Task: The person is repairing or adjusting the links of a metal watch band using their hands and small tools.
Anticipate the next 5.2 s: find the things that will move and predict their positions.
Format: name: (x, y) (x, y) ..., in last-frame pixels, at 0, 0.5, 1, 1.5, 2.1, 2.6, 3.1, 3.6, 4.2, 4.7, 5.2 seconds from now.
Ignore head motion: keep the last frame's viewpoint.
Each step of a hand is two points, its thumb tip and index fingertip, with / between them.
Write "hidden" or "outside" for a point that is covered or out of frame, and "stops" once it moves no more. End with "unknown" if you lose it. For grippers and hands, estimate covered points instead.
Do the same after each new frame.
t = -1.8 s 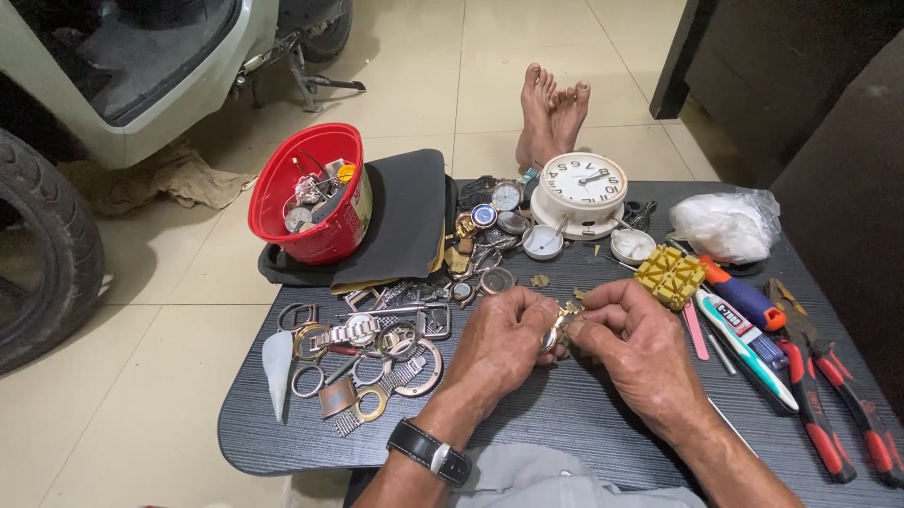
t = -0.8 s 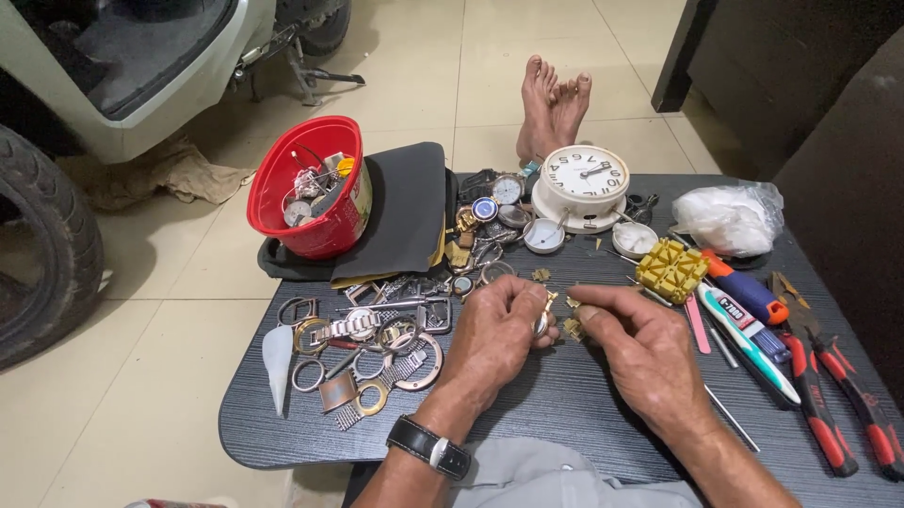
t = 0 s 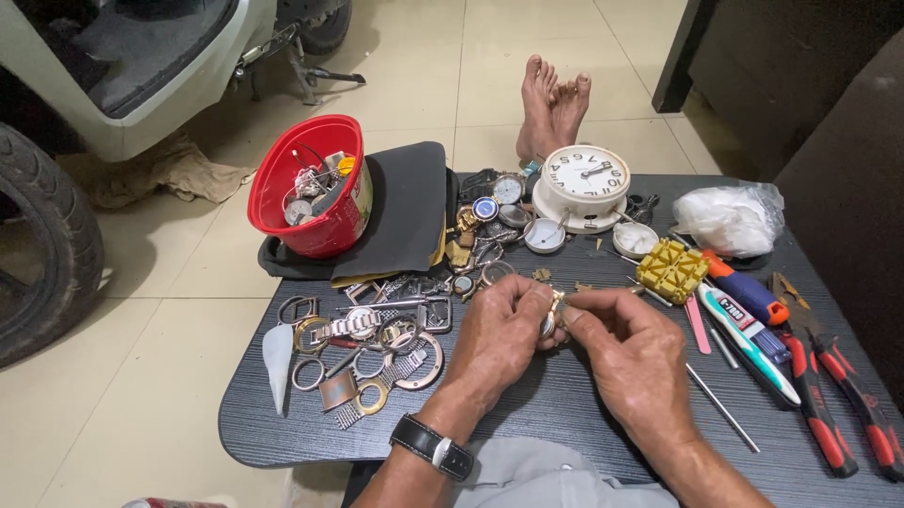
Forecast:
gold wristwatch case: (549, 319) (547, 317) (550, 320) (549, 321) (553, 326) (549, 322) (552, 326) (547, 317) (551, 321) (548, 320) (535, 304)
left hand: (547, 295)/(557, 307) (546, 293)/(553, 307) (548, 295)/(557, 308) (550, 298)/(557, 311) (553, 303)/(556, 324) (547, 296)/(554, 315) (549, 299)/(553, 322) (544, 293)/(551, 306) (552, 297)/(553, 310) (547, 298)/(550, 304) (541, 305)/(546, 290)
right hand: (574, 321)/(569, 311) (572, 328)/(580, 301) (574, 322)/(591, 295) (571, 324)/(587, 297) (573, 330)/(589, 303) (580, 317)/(573, 324) (575, 325)/(569, 335) (609, 316)/(603, 320) (618, 315)/(626, 326) (621, 339)/(630, 340) (626, 313)/(628, 314)

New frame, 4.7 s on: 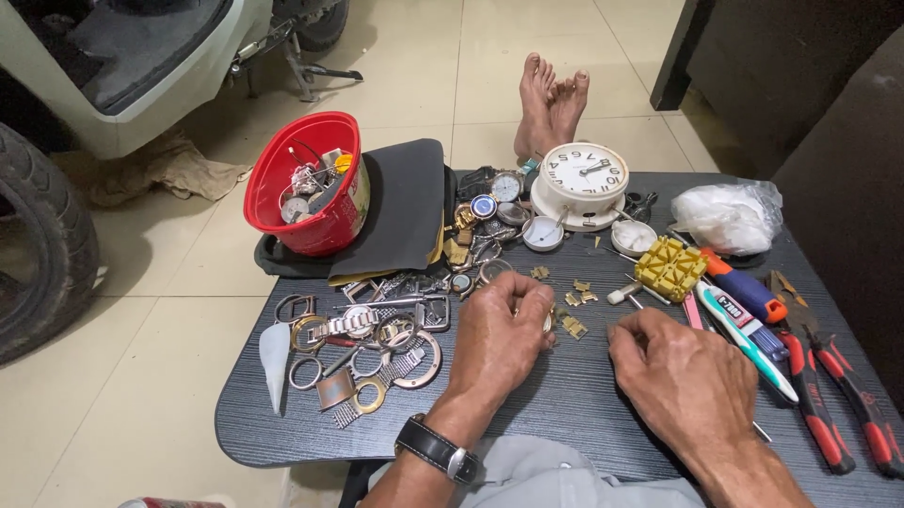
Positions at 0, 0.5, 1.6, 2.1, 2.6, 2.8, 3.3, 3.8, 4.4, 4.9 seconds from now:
gold wristwatch case: (548, 319) (535, 302) (538, 300) (544, 304) (546, 304) (545, 305) (555, 313) (555, 319) stops
small gold band link: (572, 299) (572, 299) (585, 262) (561, 288) (561, 288) (560, 288) (563, 291) (564, 293) hidden hidden
left hand: (548, 297)/(550, 303) (541, 304)/(546, 288) (551, 303)/(545, 284) (556, 308)/(552, 292) (557, 307)/(550, 293) stops
right hand: (621, 338)/(630, 339) (626, 312)/(629, 313) (582, 280)/(587, 257) (568, 293)/(570, 273) (567, 292)/(572, 275) (569, 295)/(571, 276) (572, 297)/(568, 276) (578, 305)/(561, 283) (591, 277)/(585, 268) (599, 285)/(591, 274)

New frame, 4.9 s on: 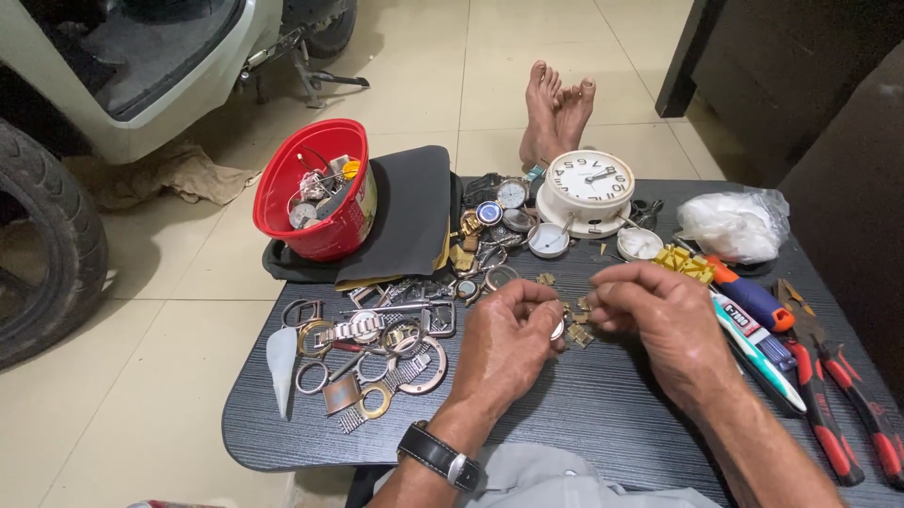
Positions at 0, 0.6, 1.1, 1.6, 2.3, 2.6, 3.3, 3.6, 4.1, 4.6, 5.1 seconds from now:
gold wristwatch case: (558, 327) (542, 312) (545, 313) (554, 318) (555, 320) (545, 321) (532, 304) (533, 292) (534, 295) (544, 308) (547, 316)
small gold band link: hidden hidden (575, 275) (559, 295) (560, 296) (555, 302) (551, 294) (549, 290) (555, 290) (563, 293) (567, 302)
left hand: (550, 312)/(555, 304) (532, 295)/(536, 288) (532, 297)/(540, 289) (547, 308)/(552, 297) (550, 312)/(555, 300) (535, 305)/(543, 293) (553, 317)/(541, 299) (537, 301)/(550, 300) (539, 305)/(549, 288) (542, 312)/(555, 275) (555, 318)/(551, 287)
right hand: (601, 291)/(593, 279) (569, 315)/(574, 305) (575, 289)/(580, 267) (567, 293)/(566, 266) (566, 301)/(562, 285) (567, 307)/(554, 294) (556, 302)/(546, 297) (557, 287)/(549, 275) (562, 285)/(553, 276) (574, 290)/(561, 278) (576, 296)/(561, 287)

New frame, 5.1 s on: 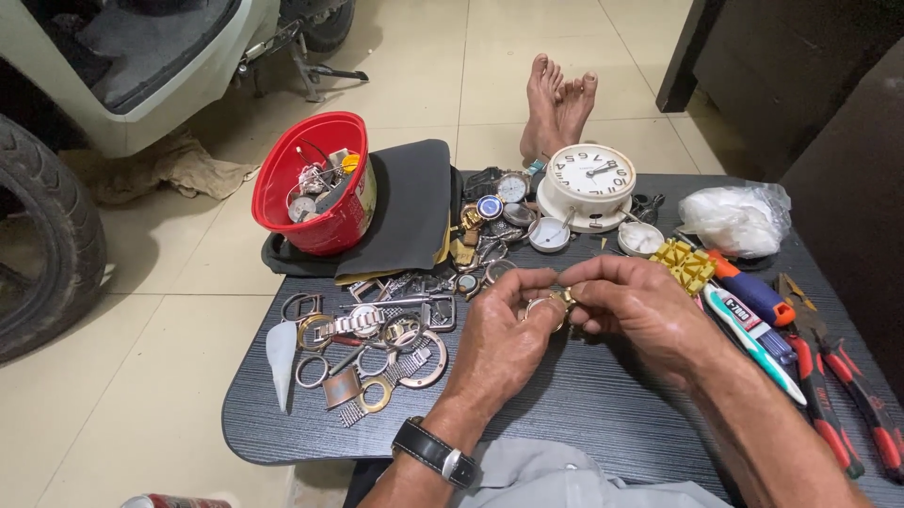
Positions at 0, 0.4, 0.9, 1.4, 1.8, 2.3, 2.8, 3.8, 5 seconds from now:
gold wristwatch case: (548, 310) (550, 312) (551, 314) (552, 317) (556, 320) (555, 333) stops
right hand: (577, 290)/(562, 282) (581, 292)/(572, 277) (582, 293)/(577, 268) (583, 295)/(580, 273) (578, 301)/(577, 277) (574, 306)/(576, 276) (628, 343)/(626, 344) (608, 312)/(607, 313) (585, 325)/(598, 300)

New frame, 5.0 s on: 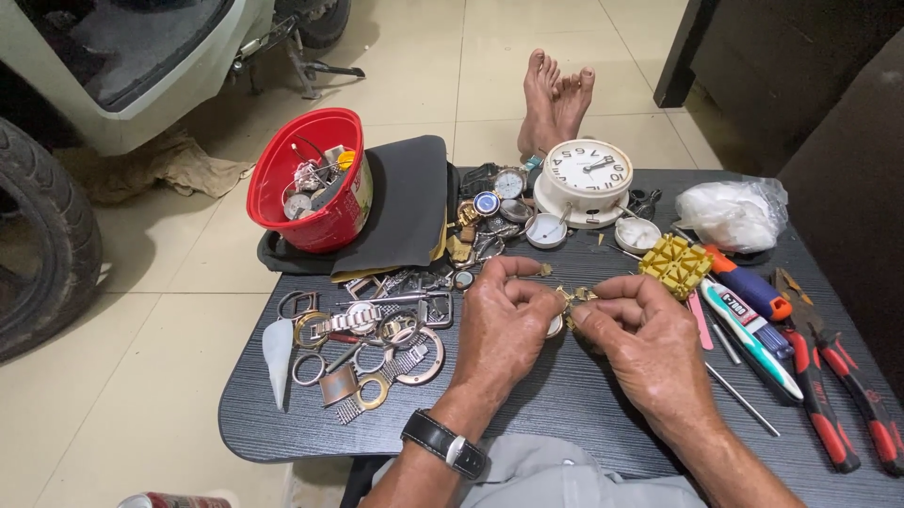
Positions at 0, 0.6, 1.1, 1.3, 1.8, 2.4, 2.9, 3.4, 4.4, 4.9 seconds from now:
gold wristwatch case: (555, 322) (556, 322) (556, 321) (556, 321) (555, 320) (553, 320) (538, 299) (545, 305) (559, 317) (560, 317)
left hand: (555, 300)/(540, 272) (554, 300)/(541, 272) (555, 301)/(542, 272) (555, 300)/(542, 273) (553, 301)/(540, 271) (553, 299)/(542, 271) (538, 277)/(536, 278) (542, 281)/(544, 277) (559, 294)/(538, 271) (559, 294)/(538, 272)
right hand: (582, 320)/(596, 295) (582, 318)/(596, 295) (581, 323)/(593, 298) (583, 321)/(594, 297) (581, 321)/(592, 298) (578, 320)/(582, 301) (584, 301)/(585, 284) (592, 290)/(594, 270) (590, 303)/(607, 285) (589, 307)/(601, 291)

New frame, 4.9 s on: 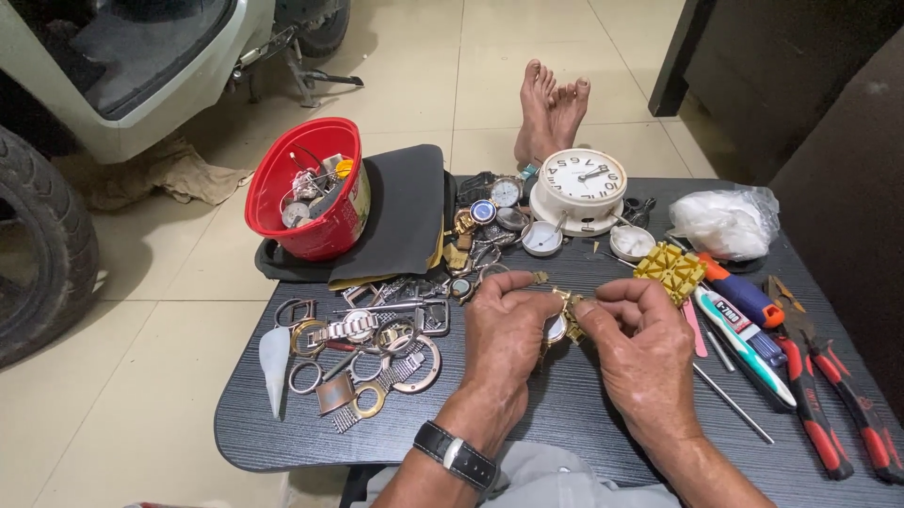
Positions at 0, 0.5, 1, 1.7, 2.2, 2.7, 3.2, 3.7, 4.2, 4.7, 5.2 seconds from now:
right hand: (585, 314)/(596, 298) (587, 316)/(600, 299) (588, 314)/(596, 299) (579, 325)/(591, 316) (578, 329)/(598, 317) (590, 321)/(580, 305) (573, 322)/(572, 309) (572, 323)/(568, 317) stops

